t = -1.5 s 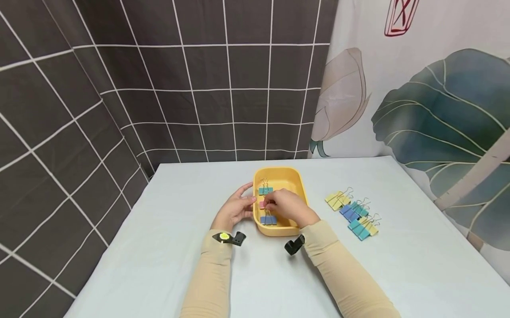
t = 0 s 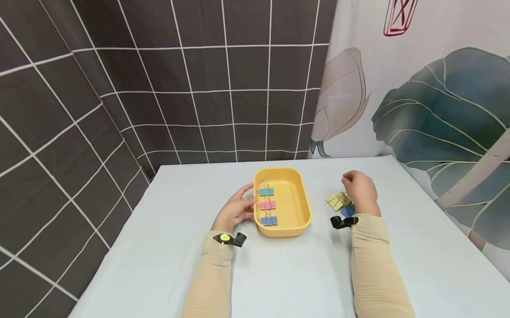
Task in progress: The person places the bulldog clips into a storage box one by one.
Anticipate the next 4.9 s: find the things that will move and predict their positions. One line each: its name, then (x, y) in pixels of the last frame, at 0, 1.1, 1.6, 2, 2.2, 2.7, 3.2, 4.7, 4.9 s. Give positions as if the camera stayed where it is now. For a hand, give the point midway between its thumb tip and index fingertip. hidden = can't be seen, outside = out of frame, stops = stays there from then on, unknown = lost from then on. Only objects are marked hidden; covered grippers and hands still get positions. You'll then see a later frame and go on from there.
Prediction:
yellow binder clip: (343, 198) (345, 197) (346, 187) (340, 183) (335, 178) (318, 171) (300, 172) (290, 190) (290, 191)
right hand: (348, 178) (357, 190) (359, 180) (351, 173) (346, 168) (327, 160) (306, 161) (293, 181) (293, 181)

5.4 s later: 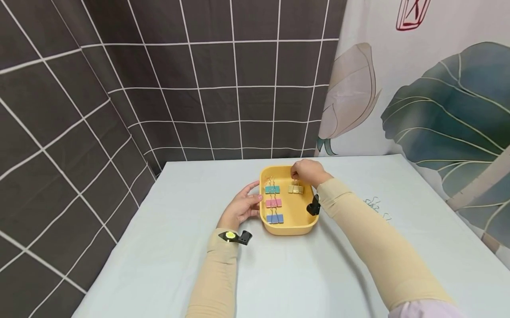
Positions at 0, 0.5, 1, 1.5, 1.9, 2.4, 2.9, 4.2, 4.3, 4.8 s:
teal binder clip: (368, 207) (368, 207) (368, 207) (368, 207) (368, 207) (368, 207) (370, 208) (372, 187) (371, 186) (346, 182)
right hand: (298, 178) (297, 179) (297, 172) (336, 159) (372, 175) (381, 193) (381, 199) (388, 178) (385, 177) (360, 171)

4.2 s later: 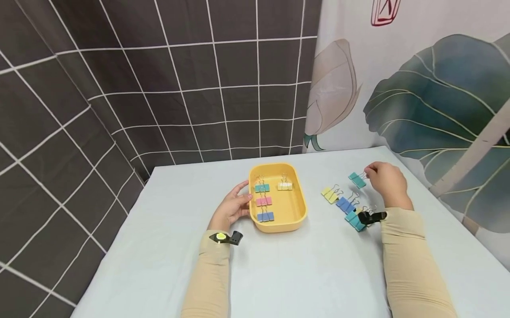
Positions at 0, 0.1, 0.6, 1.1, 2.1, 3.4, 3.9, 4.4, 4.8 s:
teal binder clip: (357, 180) (355, 178) (332, 177) (311, 176) (288, 187) (286, 200) stops
right hand: (372, 171) (369, 169) (344, 165) (323, 164) (292, 176) (288, 188) (287, 186) stops

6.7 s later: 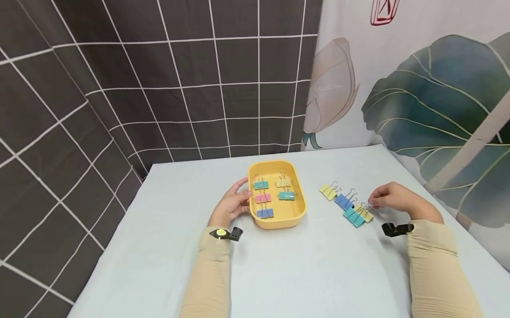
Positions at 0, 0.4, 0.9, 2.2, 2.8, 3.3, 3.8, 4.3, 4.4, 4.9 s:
yellow binder clip: (365, 214) (371, 208) (376, 199) (338, 182) (310, 185) (294, 193) (290, 202) (290, 210) stops
right hand: (375, 204) (382, 198) (385, 187) (345, 170) (315, 171) (297, 180) (291, 190) (290, 196) stops

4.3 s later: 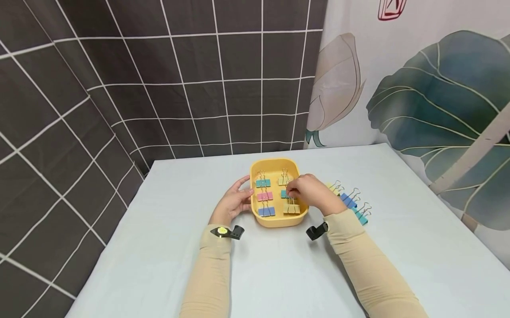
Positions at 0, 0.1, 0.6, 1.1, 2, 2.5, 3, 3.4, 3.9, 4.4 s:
yellow binder clip: (334, 189) (334, 189) (334, 189) (334, 189) (334, 189) (331, 191) (332, 187) (329, 178) (308, 163) (295, 166)
right hand: (292, 195) (292, 196) (292, 197) (292, 193) (341, 170) (344, 181) (342, 179) (339, 168) (316, 153) (299, 155)

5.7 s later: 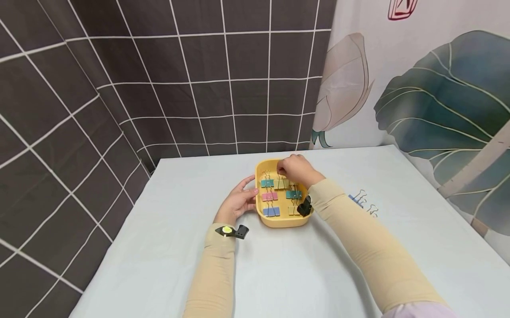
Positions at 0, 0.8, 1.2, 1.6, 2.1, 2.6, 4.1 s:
right hand: (284, 173) (284, 176) (282, 176) (283, 175) (297, 165) (334, 167) (363, 181)

